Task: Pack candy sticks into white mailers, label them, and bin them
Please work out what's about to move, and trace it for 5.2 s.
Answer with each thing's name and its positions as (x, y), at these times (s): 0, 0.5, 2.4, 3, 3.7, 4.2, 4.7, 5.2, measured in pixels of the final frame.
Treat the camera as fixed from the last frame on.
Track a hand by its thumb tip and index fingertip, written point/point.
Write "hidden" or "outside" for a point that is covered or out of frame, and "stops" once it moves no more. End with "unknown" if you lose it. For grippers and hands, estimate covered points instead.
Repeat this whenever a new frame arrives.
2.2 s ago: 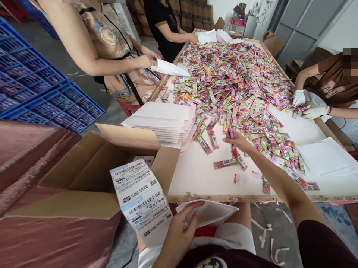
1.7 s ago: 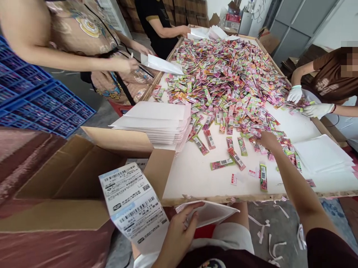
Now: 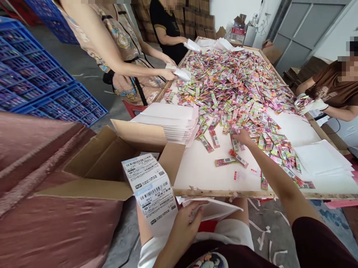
white padded mailer: (213, 208) (214, 208) (217, 186) (234, 188) (213, 200) (210, 197) (207, 194) (214, 198)
bunch of candy sticks: (235, 134) (221, 160) (227, 199) (221, 196) (212, 206) (209, 203) (207, 199) (213, 202)
bunch of candy sticks: hidden hidden hidden hidden hidden hidden (212, 99) (221, 120)
left hand: (203, 206)/(210, 199) (203, 206)/(211, 200) (225, 210)/(226, 187) (223, 212)/(225, 190) (202, 213)/(207, 185) unknown
right hand: (232, 136)/(236, 136) (222, 168)/(224, 162) (222, 209)/(230, 199) (225, 206)/(222, 193) (213, 129)/(212, 126) (192, 107)/(189, 104) (213, 105)/(213, 103) (224, 130)/(221, 128)

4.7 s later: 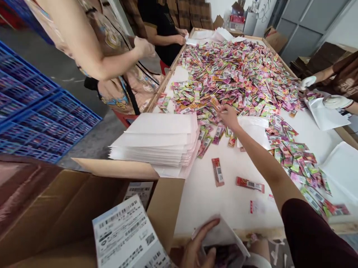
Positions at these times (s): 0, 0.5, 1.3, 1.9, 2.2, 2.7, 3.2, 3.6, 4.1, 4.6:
white padded mailer: (222, 244) (232, 257) (233, 266) (234, 264) (233, 262) (238, 260) (239, 265) (239, 264) (240, 267) outside
bunch of candy sticks: (223, 255) (232, 265) outside outside outside (237, 267) outside outside outside outside
bunch of candy sticks: (217, 106) (229, 131) (239, 153) (219, 135) (221, 139) (273, 159) (284, 161) (249, 162) (249, 168) (213, 168)
left hand: (210, 248)/(215, 223) (219, 256)/(221, 229) outside/(225, 241) (219, 266)/(222, 236) (220, 264)/(223, 236) outside/(229, 238) outside/(231, 242) outside/(231, 243) outside/(231, 245) outside/(228, 246)
right hand: (218, 112)/(218, 109) (234, 143)/(230, 140) (232, 157)/(233, 156) (220, 131)/(221, 129) (218, 143)/(219, 141) (276, 163)/(271, 161) (281, 162)/(275, 156) (252, 171)/(250, 167) (250, 177)/(253, 171) (220, 177)/(220, 171)

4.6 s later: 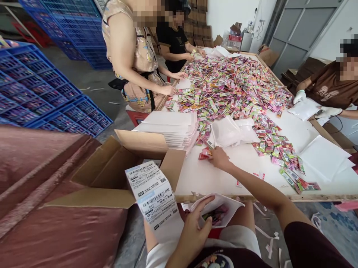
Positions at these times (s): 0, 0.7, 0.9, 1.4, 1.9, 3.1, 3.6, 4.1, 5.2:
white padded mailer: (219, 211) (218, 211) (221, 212) (219, 213) (223, 214) (228, 209) (227, 207) (227, 210) (253, 195)
bunch of candy sticks: (217, 214) (216, 215) (219, 216) (217, 216) (220, 217) (227, 214) (227, 211) hidden hidden
bunch of candy sticks: (207, 152) (207, 153) (192, 156) (213, 149) (203, 151) (306, 147) (285, 164) (239, 200) (261, 194)
left hand: (208, 218)/(214, 198) (207, 215)/(212, 197) (210, 216)/(215, 198) (208, 219)/(213, 200) (215, 219)/(219, 200) (222, 211)/(224, 196) (220, 214)/(223, 193) (226, 226)/(228, 194) (255, 214)/(253, 166)
right hand: (212, 158)/(212, 155) (210, 162)/(208, 156) (197, 156)/(195, 154) (215, 156)/(213, 153) (205, 161)/(207, 154) (304, 155)/(307, 152) unknown

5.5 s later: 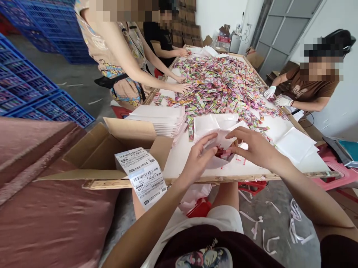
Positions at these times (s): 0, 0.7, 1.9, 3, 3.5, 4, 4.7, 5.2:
white padded mailer: (220, 147) hidden (216, 175) (217, 176) (218, 175) (219, 175) (233, 181) (214, 176)
green and pink candy stick: (198, 160) (198, 160) (198, 160) (198, 160) (198, 160) (198, 160) (213, 136) hidden
white adhesive backing strip: hidden hidden (218, 206) (290, 238) hidden hidden hidden hidden
left hand: (217, 147)/(220, 134) (210, 179)/(211, 177) (205, 189)/(203, 197) (201, 190)/(202, 198) (204, 198)/(212, 195) (206, 189)/(200, 198) (220, 135)/(217, 135) (184, 187)/(188, 180)

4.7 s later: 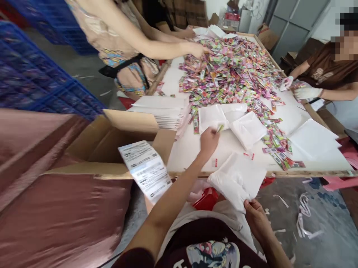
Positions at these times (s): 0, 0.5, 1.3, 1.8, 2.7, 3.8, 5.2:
white padded mailer: (239, 177) (214, 176) (189, 152) stops
white padded mailer: (249, 130) (249, 130) (249, 130) (249, 130) (249, 130) (247, 124) (224, 152)
strip of shipping labels: (145, 168) (145, 168) (155, 173) (150, 179) (130, 192) (146, 174) (153, 183)
printed shipping label: hidden hidden (154, 188) (152, 196) (208, 143) (195, 154) (195, 154)
printed shipping label: hidden hidden hidden hidden (137, 198) (149, 179) (161, 186)
left hand: (226, 128)/(224, 128) (186, 186)/(190, 179) (167, 195)/(172, 188) (159, 189)/(167, 178) (147, 196)/(150, 189) (165, 185)/(167, 181) (152, 178)/(159, 170)
right hand: (244, 200)/(240, 192) (200, 194)/(194, 197) (180, 175)/(178, 160) (176, 196)/(165, 193) (213, 132)/(216, 135) (254, 138)/(253, 131) (215, 176)/(214, 182)

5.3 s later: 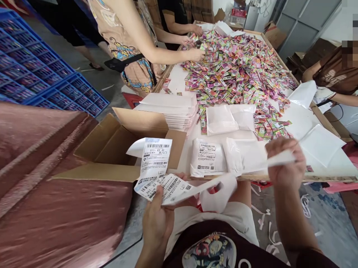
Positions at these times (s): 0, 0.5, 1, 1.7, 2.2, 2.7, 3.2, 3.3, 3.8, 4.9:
white padded mailer: (221, 119) (221, 119) (216, 121) (217, 154) (206, 161) stops
white padded mailer: (303, 94) (303, 94) (303, 94) (303, 94) (303, 94) (303, 94) (303, 94) (303, 94) (263, 137) (251, 159)
strip of shipping labels: (162, 185) (168, 182) (168, 186) (167, 183) (165, 182) (151, 190) (144, 195) (150, 191) (152, 184) (169, 191)
printed shipping label: (274, 160) (235, 159) (240, 158) (240, 158) (240, 158) (240, 158) (240, 158) (240, 158) (240, 158) hidden
printed shipping label: hidden (180, 196) (176, 206) (171, 201) (170, 203) (202, 193) (201, 159) stops
left hand: (163, 182)/(170, 174) (176, 184)/(180, 180) (180, 194)/(186, 186) (178, 191)/(180, 183) (187, 205)/(189, 195) (154, 190)/(157, 181) (154, 205)/(165, 198) (158, 201)/(167, 195) (167, 197)/(171, 193) (188, 229)/(186, 200)
right hand: (271, 151)/(270, 154) (230, 164)/(232, 148) (226, 127)/(231, 128) (210, 163)/(212, 166) (197, 195)/(193, 184) (226, 156)/(226, 161) (203, 151)/(204, 140) (193, 176)/(194, 149) (274, 141)/(277, 144) (204, 208)/(194, 209)

